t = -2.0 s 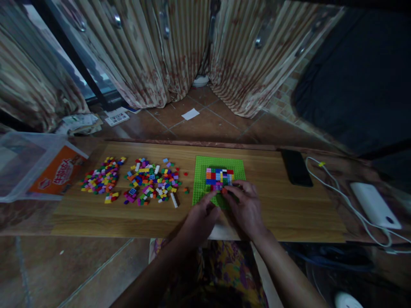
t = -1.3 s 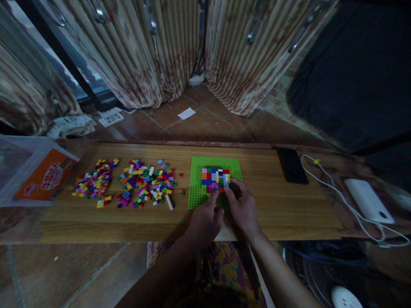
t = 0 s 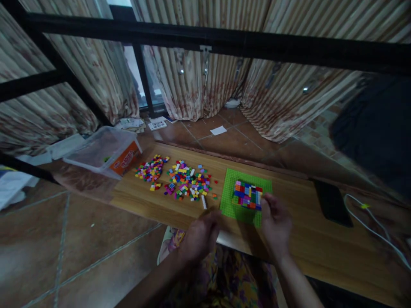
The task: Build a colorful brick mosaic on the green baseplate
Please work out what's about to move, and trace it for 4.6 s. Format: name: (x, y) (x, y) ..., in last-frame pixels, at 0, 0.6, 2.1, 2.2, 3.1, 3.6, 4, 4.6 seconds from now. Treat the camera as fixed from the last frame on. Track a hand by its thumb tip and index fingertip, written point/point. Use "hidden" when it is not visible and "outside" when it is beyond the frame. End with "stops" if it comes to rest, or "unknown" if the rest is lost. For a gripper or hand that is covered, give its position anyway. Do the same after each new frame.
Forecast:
small purple brick: hidden hidden (209, 184) (210, 184) (213, 195) (216, 203) (237, 203) (246, 196)
left hand: (217, 227)/(223, 213) (198, 221)/(206, 211) (202, 215)/(207, 211) (201, 216)/(207, 210) (202, 215)/(207, 211) (216, 203)/(217, 207) (234, 205)/(237, 202) (242, 204)/(243, 193)
right hand: (263, 201)/(263, 196) (210, 182)/(206, 179) (213, 185)/(207, 183) (212, 184)/(208, 183) (212, 186)/(205, 183) (218, 205)/(211, 194) (242, 203)/(237, 202) (250, 194)/(247, 193)

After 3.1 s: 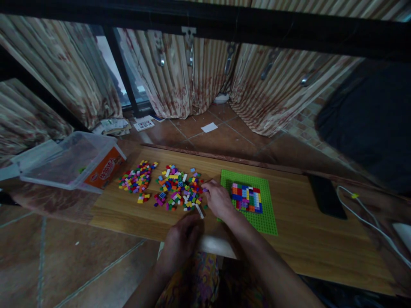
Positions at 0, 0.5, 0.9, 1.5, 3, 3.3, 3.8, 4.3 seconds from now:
small purple brick: (210, 203) (214, 214) (236, 210) (244, 200) hidden hidden hidden hidden
long white brick: (200, 210) (200, 210) (200, 210) (200, 210) (200, 210) (200, 210) (197, 210) (213, 221)
left hand: (199, 227)/(204, 222) (213, 214)/(215, 217) (233, 213)/(236, 209) (241, 210)/(241, 197) (240, 214)/(243, 199) (223, 226)/(227, 212) (189, 227)/(193, 223) (204, 224)/(209, 216)
right hand: (207, 192)/(200, 189) (216, 216)/(208, 205) (242, 211)/(237, 210) (249, 197)/(245, 197) (250, 194)/(250, 187) (244, 200)/(244, 193) (200, 215)/(202, 218) (219, 222)/(216, 226)

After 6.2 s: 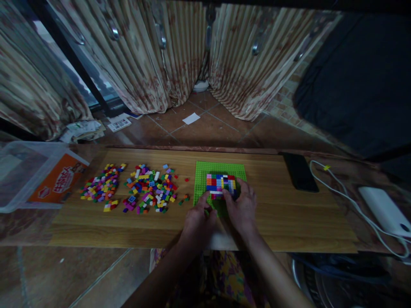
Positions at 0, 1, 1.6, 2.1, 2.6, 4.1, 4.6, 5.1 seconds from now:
small yellow brick: (107, 208) (107, 208) (107, 208) (107, 208) (107, 208) hidden (114, 229) (122, 229)
small pale pink brick: hidden hidden hidden hidden hidden hidden (125, 211) (135, 226)
left hand: (213, 211)/(210, 193) (212, 213)/(209, 193) (211, 217)/(214, 195) (211, 222)/(212, 195) (130, 230)/(133, 215) (111, 212)/(106, 201) (125, 217)/(119, 200) (138, 224)/(144, 225)
right hand: (226, 189)/(237, 179) (229, 188)/(233, 180) (241, 200)/(241, 192) (233, 200)/(237, 192) (163, 195)/(161, 190) (154, 186)/(147, 181) (124, 209)/(126, 208) (137, 222)/(139, 222)

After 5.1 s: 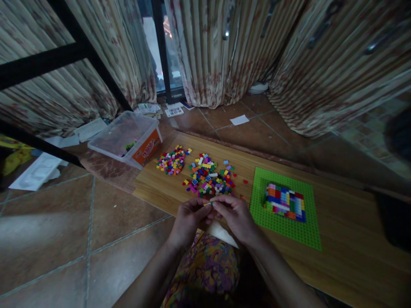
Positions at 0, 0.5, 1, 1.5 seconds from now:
small yellow brick: (196, 203) (202, 206) (208, 209) hidden
small green brick: (212, 204) (226, 209) (221, 194) (218, 183)
left hand: (214, 205)/(213, 207) (214, 205)/(214, 206) (213, 211)/(211, 213) (196, 190)/(198, 188)
right hand: (212, 202)/(210, 203) (222, 197)/(216, 203) (212, 208)/(212, 215) (217, 184)/(213, 184)

